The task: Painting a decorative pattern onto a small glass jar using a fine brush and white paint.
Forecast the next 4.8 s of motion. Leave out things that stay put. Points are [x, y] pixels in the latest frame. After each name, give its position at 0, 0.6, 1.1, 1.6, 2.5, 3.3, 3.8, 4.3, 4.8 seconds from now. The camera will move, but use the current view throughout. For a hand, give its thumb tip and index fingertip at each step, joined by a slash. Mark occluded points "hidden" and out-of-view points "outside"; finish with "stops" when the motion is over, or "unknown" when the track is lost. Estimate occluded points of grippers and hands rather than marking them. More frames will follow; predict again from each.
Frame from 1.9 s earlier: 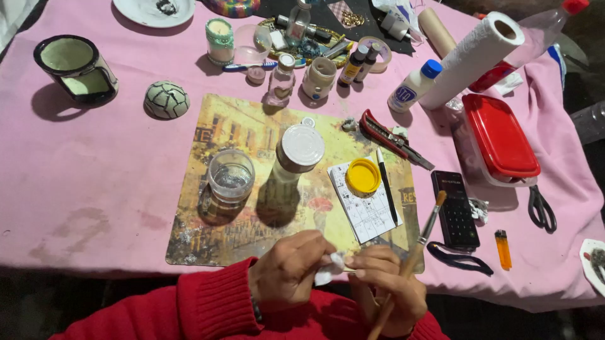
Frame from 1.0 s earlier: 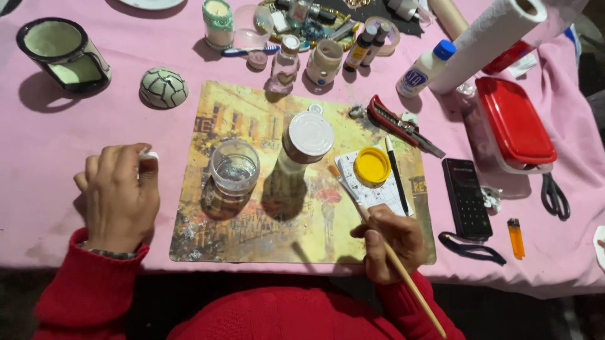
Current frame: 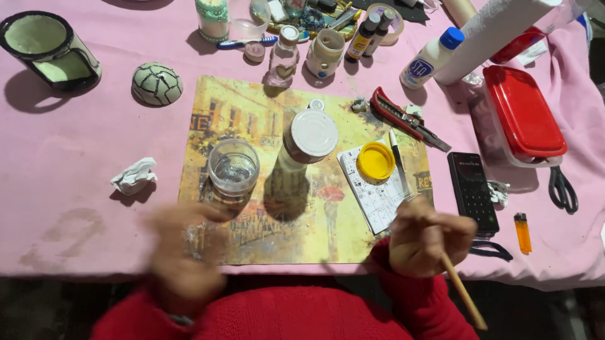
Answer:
wooden-handled paintbrush: [442, 259] [400, 180] [334, 154] [334, 160] [390, 168] [494, 240] [491, 243] [467, 264] [470, 287]
jar with white tin top: [311, 140] [305, 142] [301, 137] [305, 146] [348, 150] [344, 145] stops
left hand: [222, 226]/[210, 215] [318, 182]/[270, 150] [314, 156]/[280, 128] [315, 163]/[286, 131] [367, 181]/[329, 133] [358, 178]/[325, 126] [357, 180]/[329, 130] [357, 183]/[330, 136] [353, 183]/[324, 136]
right hand: [424, 225]/[427, 219] [369, 168]/[385, 145] [316, 163]/[338, 127] [318, 162]/[340, 136] [358, 180]/[395, 141] [475, 231]/[456, 202] [469, 231]/[449, 203] [458, 256]/[446, 224] [438, 258]/[436, 233]

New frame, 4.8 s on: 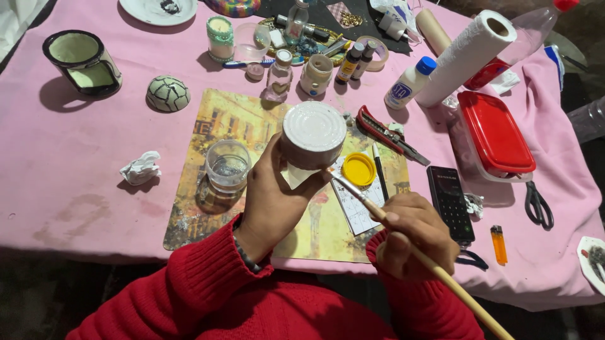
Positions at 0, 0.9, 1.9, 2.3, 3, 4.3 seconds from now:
wooden-handled paintbrush: [423, 257] [264, 144] [316, 154] [363, 211] [319, 251] [359, 198]
jar with white tin top: [313, 137] [145, 124] [156, 125] [213, 130] [227, 128] [242, 101]
left hand: [330, 175]/[305, 133] [196, 169]/[156, 123] [199, 165]/[162, 126] [241, 173]/[209, 133] [252, 176]/[224, 137] [269, 153]/[238, 103]
right hand: [395, 232]/[396, 213] [242, 155]/[250, 160] [316, 144]/[313, 160] [348, 190]/[347, 178] [289, 219]/[300, 211] [335, 196]/[330, 172]

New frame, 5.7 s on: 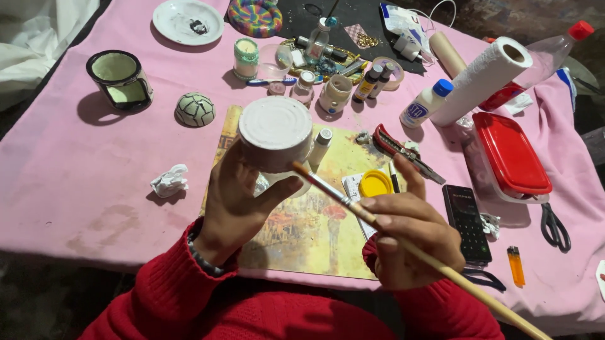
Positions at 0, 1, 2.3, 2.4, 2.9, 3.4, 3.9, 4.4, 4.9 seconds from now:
wooden-handled paintbrush: [416, 252] [374, 261] [408, 262] [418, 257] [393, 276] [434, 291] [416, 232] [484, 160] [406, 162]
jar with white tin top: [275, 134] [282, 139] [260, 162] [262, 173] [267, 181] [270, 173] [313, 188] [340, 232] [334, 236]
left hand: [299, 186]/[279, 133] [301, 190]/[277, 133] [277, 211]/[284, 177] [280, 216]/[283, 170] [273, 233]/[289, 192] [274, 222]/[285, 178] [323, 222]/[319, 173] [343, 258]/[339, 211] [344, 267]/[336, 210]
right hand: [389, 234]/[385, 216] [355, 250]/[364, 237] [378, 258]/[380, 240] [387, 236]/[386, 219] [385, 271]/[389, 258] [393, 281]/[390, 265] [385, 238]/[396, 219] [468, 157]/[449, 159] [398, 164]/[384, 167]

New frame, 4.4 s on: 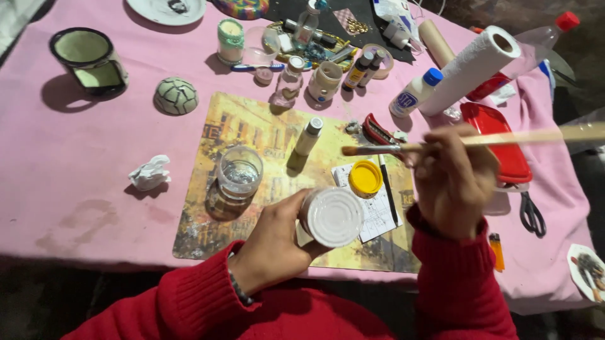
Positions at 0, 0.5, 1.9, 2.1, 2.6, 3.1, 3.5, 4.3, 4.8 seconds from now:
wooden-handled paintbrush: [473, 141] [396, 144] [379, 214] [386, 204] [378, 275] [389, 274] [407, 271] [435, 237] [424, 229]
jar with white tin top: [331, 217] [325, 221] [323, 190] [323, 188] [321, 181] [322, 180] [332, 177] [271, 104] [243, 84]
left hand: [335, 243]/[330, 196] [336, 252]/[326, 195] [332, 215]/[323, 172] [332, 215]/[323, 174] [333, 209]/[319, 169] [338, 207]/[323, 168] [339, 219]/[331, 174] [287, 150]/[272, 95] [256, 119]/[243, 78]
right hand: [457, 137]/[438, 140] [387, 146]/[373, 151] [325, 246]/[364, 216] [322, 233]/[381, 196] [367, 275]/[370, 264] [371, 258]/[373, 253] [386, 262]/[387, 247] [431, 252]/[428, 219] [417, 239]/[417, 209]

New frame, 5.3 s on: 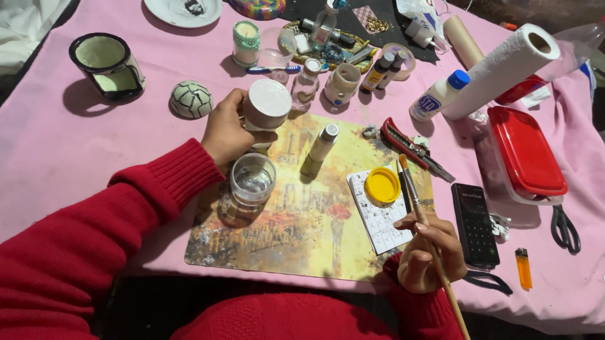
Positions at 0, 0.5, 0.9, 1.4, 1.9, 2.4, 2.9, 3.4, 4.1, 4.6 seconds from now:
wooden-handled paintbrush: [432, 247] [408, 214] [336, 128] [310, 124] [311, 123] [361, 164] [354, 187] [337, 192] [309, 200] [355, 179]
left hand: [275, 137]/[258, 101] [276, 141]/[256, 100] [255, 141]/[238, 97] [240, 112]/[238, 100] [239, 115]/[236, 98] [249, 138]/[245, 95] [268, 147]/[256, 98] [267, 147]/[260, 108] [264, 143]/[257, 110] [268, 147]/[259, 103]
right hand: [426, 257]/[426, 224] [401, 213]/[399, 188] [309, 118]/[335, 79] [298, 119]/[319, 85] [298, 118]/[321, 81] [348, 153]/[349, 127] [341, 176]/[342, 162] [318, 176]/[316, 169] [295, 177]/[290, 171] [347, 164]/[344, 154]

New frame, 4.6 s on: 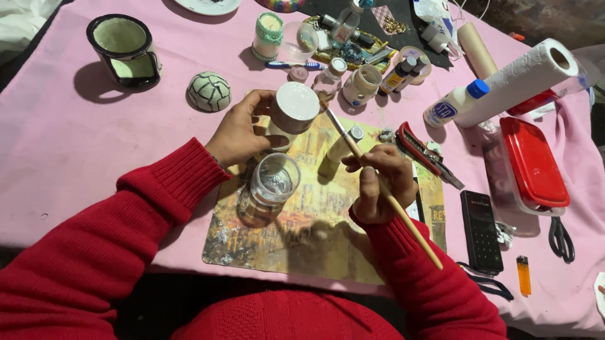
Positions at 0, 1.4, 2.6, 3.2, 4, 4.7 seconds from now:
wooden-handled paintbrush: [380, 183] [447, 203] [492, 262] [535, 306] [407, 231] [396, 268]
clear plastic jar: [275, 180] [276, 187] [327, 206] [317, 204] [340, 237] [346, 260]
yellow lid: [399, 193] [399, 193] [399, 193] [399, 193] [389, 234] [379, 264]
left hand: [287, 144]/[280, 98] [294, 228]/[253, 153] [320, 235]/[319, 181] [313, 234]/[306, 178] [338, 267]/[333, 207] [349, 291]/[350, 231]
right hand: [372, 168]/[371, 157] [421, 193]/[416, 184] [431, 232]/[425, 232] [481, 279]/[472, 253] [381, 256]/[396, 220] [365, 289]/[365, 243]

